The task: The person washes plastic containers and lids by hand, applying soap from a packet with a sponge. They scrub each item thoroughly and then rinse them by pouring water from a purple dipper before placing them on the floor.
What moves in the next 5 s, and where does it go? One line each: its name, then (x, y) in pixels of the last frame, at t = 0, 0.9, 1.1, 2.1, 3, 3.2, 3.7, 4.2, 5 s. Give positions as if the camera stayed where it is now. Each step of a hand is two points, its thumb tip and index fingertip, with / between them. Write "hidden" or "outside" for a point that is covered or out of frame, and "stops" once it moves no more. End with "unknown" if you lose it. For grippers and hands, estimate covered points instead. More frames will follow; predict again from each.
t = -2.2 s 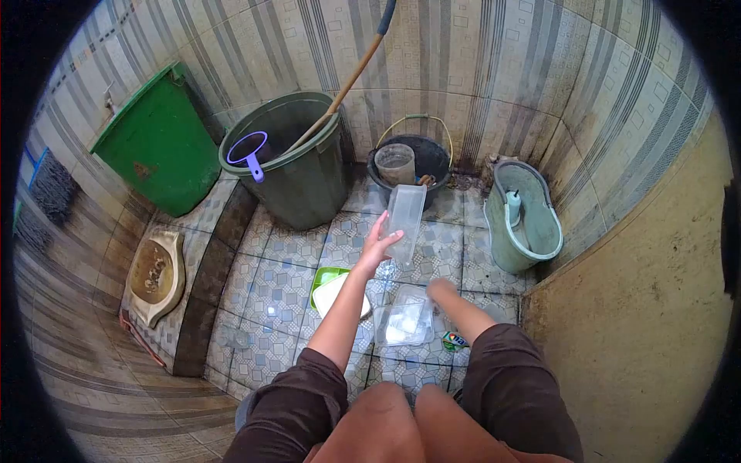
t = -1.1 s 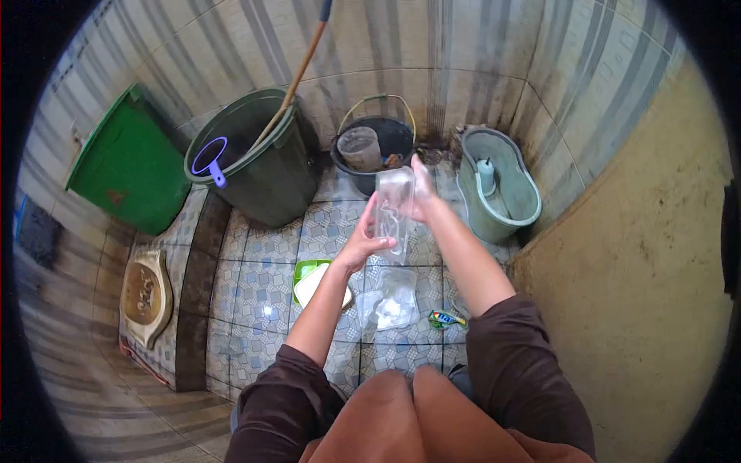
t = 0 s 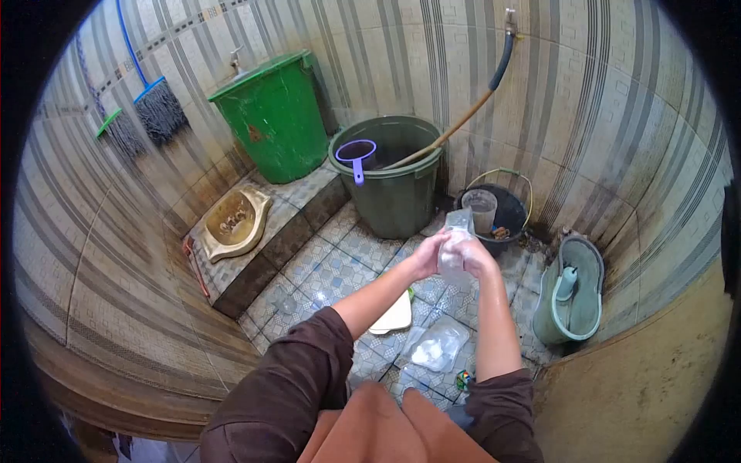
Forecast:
clear plastic container: (457, 245) (482, 258) (487, 265) (402, 294) (391, 307) stops
clear plastic lid: (432, 350) (432, 350) (432, 350) (432, 350) (432, 350) (443, 347) (509, 292) (513, 275) (548, 280)
soapy sponge: (454, 248) (526, 259) (515, 286) (499, 326) (505, 388) (514, 366) (502, 294) (522, 299) (575, 308)
left hand: (447, 230)/(459, 230) (470, 249)/(479, 254) (483, 264)/(486, 262) (390, 297)/(388, 292) (418, 345)/(414, 351) (418, 347)/(412, 349) (490, 309)/(502, 273) (499, 280)/(504, 248) (532, 283)/(536, 264)
right hand: (446, 247)/(441, 234) (542, 241)/(529, 238) (521, 261)/(499, 258) (495, 318)/(496, 318) (508, 388)/(513, 388) (511, 365)/(521, 362) (499, 285)/(504, 279) (515, 297)/(521, 288) (557, 297)/(579, 293)

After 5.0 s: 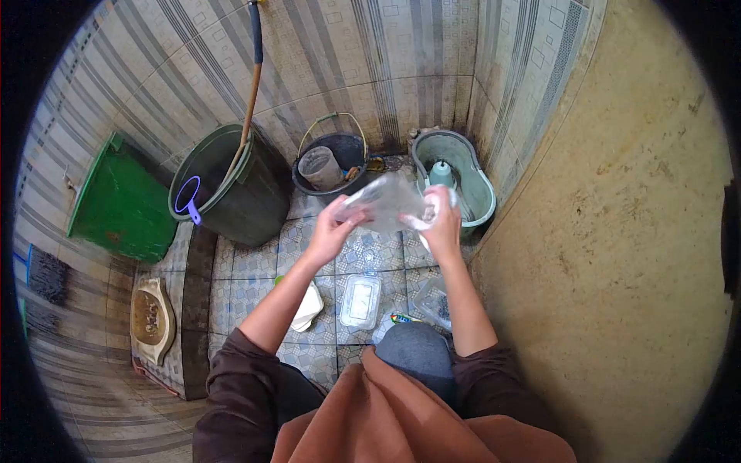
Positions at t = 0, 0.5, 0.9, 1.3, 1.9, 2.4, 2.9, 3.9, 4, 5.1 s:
clear plastic lid: (384, 204) (357, 224) (294, 259) (284, 254) (261, 272) (238, 290) (220, 298) (301, 224) (333, 208) (392, 212)
soapy sponge: (432, 212) (385, 250) (444, 288) (445, 282) hidden hidden hidden hidden hidden hidden
purple water dipper: (188, 197) (188, 197) (188, 197) (188, 197) (188, 197) (188, 197) (188, 197) (252, 124) (285, 124) (387, 132)
left hand: (366, 219)/(364, 197) (332, 220)/(350, 210) (288, 269)/(288, 262) (280, 263)/(278, 257) (254, 268)/(256, 259) (233, 284)/(234, 276) (212, 296)/(214, 287) (284, 208)/(285, 200) (319, 188)/(321, 184) (385, 192)/(383, 190)
right hand: (405, 214)/(428, 195) (374, 248)/(375, 243) (437, 285)/(445, 281) (439, 286)/(446, 275) (316, 214)/(316, 204) (195, 214)/(204, 218) (197, 206)/(206, 209) (280, 157)/(289, 152) (312, 164)/(322, 157) (391, 151)/(385, 149)

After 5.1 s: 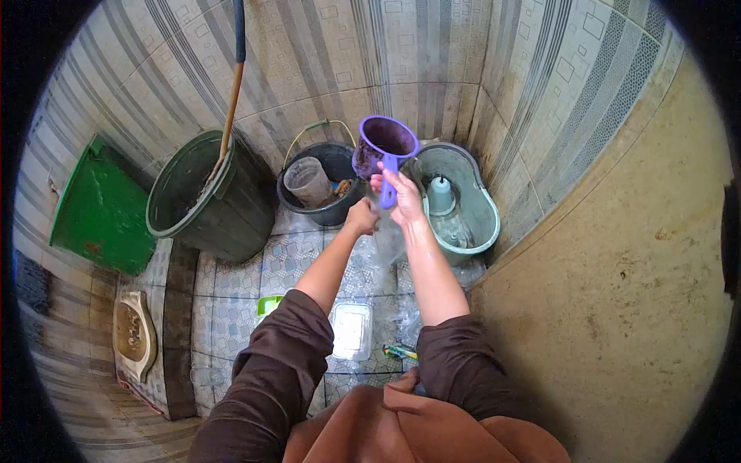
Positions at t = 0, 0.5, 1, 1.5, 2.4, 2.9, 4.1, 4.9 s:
clear plastic lid: (387, 235) (387, 218) (380, 231) (381, 227) (292, 224) (250, 256) (391, 226) (294, 267)
purple water dipper: (384, 146) (376, 119) (377, 123) (375, 122) (190, 156) (187, 161) (375, 137) (331, 169)
left hand: (379, 213)/(377, 210) (381, 212)/(375, 207) (374, 194)/(370, 194) (382, 204)/(376, 196) (290, 239)/(284, 226) (250, 260)/(248, 254) (380, 210)/(379, 206) (279, 277)/(272, 273)
right hand: (389, 170)/(381, 166) (376, 189)/(376, 177) (369, 181)/(368, 178) (381, 174)/(387, 178) (215, 175)/(216, 175) (199, 185)/(202, 186) (398, 194)/(405, 184) (331, 213)/(337, 216)

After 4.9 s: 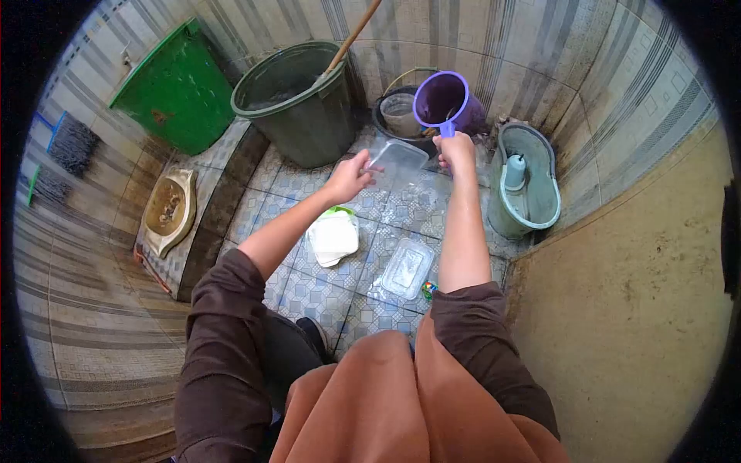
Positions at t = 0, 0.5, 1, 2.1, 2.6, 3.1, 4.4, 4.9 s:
clear plastic container: (333, 236) (333, 236) (333, 236) (333, 236) (333, 236) (343, 195) (443, 186) (432, 181)
clear plastic lid: (396, 166) (363, 163) (258, 189) (225, 258) stops
purple water dipper: (447, 103) (429, 86) (405, 95) (383, 112) (297, 56) (290, 50) (448, 131) (454, 130)
left hand: (371, 174)/(367, 168) (331, 177)/(328, 173) (240, 213)/(238, 205) (240, 275)/(224, 267) (315, 245)/(307, 245) (313, 198)/(315, 193) (431, 183)/(423, 161) (410, 173)/(407, 149)
right hand: (435, 138)/(438, 144) (423, 126)/(428, 131) (410, 133)/(415, 138) (391, 147)/(399, 145) (315, 79)/(317, 80) (307, 65)/(306, 70) (464, 148)/(476, 140) (467, 148)/(478, 142)

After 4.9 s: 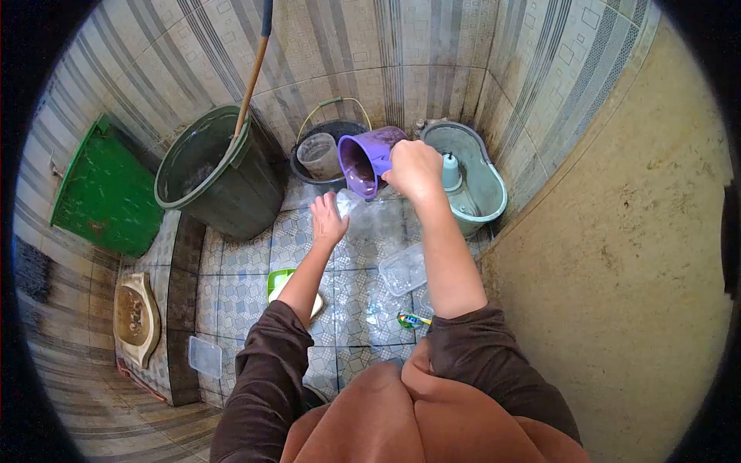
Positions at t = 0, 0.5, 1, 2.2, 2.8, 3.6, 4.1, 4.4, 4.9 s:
clear plastic container: (368, 215) (369, 223) (365, 219) (338, 214) (286, 226) (264, 203) (281, 215) (312, 223) (219, 266)
purple water dipper: (369, 161) (346, 179) (352, 175) (326, 167) (208, 113) (223, 148) (210, 149) stops
left hand: (344, 216)/(332, 192) (336, 203)/(339, 206) (332, 208)/(343, 212) (322, 212)/(329, 209) (295, 244)/(277, 216) (252, 208)/(273, 215) (273, 232)/(281, 232) (298, 242)/(282, 227) (214, 294)/(197, 273)
right hand: (388, 175)/(397, 164) (368, 187)/(380, 175) (386, 182)/(386, 176) (364, 186)/(360, 180) (220, 138)/(224, 136) (244, 183)/(244, 180) (283, 183)/(288, 186) (331, 212)/(328, 215) (271, 264)/(271, 261)

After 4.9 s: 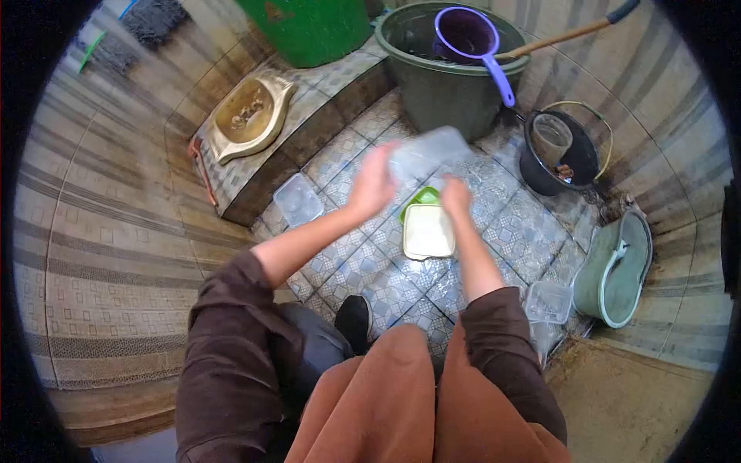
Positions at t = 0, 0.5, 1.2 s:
clear plastic container: (428, 157) (256, 179) (381, 165)
clear plastic lid: (299, 201) (299, 202) (381, 160)
left hand: (395, 175)/(397, 143) (243, 194)/(243, 196) (342, 174)/(356, 167)
right hand: (447, 186)/(446, 182) (314, 204)/(324, 207) (356, 209)/(357, 195)

